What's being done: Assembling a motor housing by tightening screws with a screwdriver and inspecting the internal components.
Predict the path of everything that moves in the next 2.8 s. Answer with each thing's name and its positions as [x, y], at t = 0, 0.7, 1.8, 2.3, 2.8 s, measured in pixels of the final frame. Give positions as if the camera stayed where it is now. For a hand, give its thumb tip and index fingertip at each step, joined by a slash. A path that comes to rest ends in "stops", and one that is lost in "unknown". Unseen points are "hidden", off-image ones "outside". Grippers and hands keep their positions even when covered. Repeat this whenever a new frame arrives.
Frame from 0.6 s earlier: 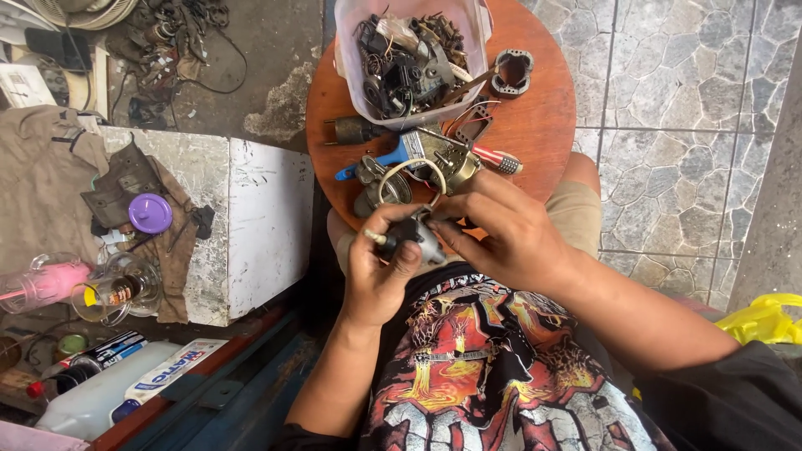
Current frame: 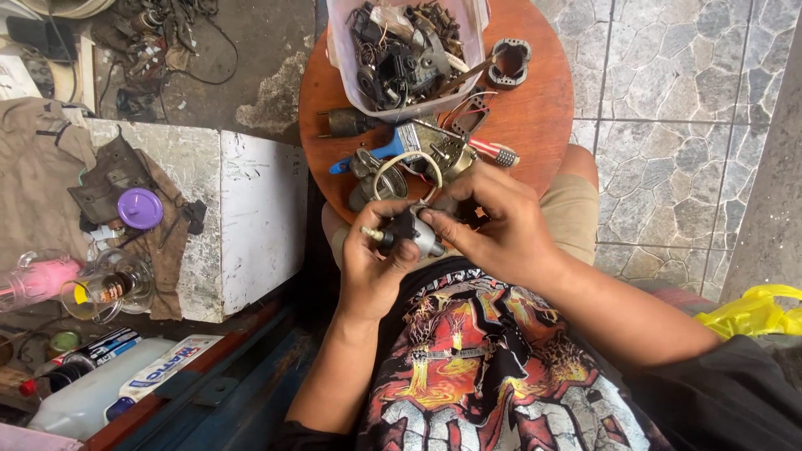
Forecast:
left hand: [412, 246]/[406, 212] [429, 254]/[415, 211] [432, 263]/[413, 214] [442, 268]/[417, 216] [445, 267]/[422, 216]
right hand: [427, 211]/[438, 206] [434, 209]/[443, 212] [445, 216]/[452, 215] stops

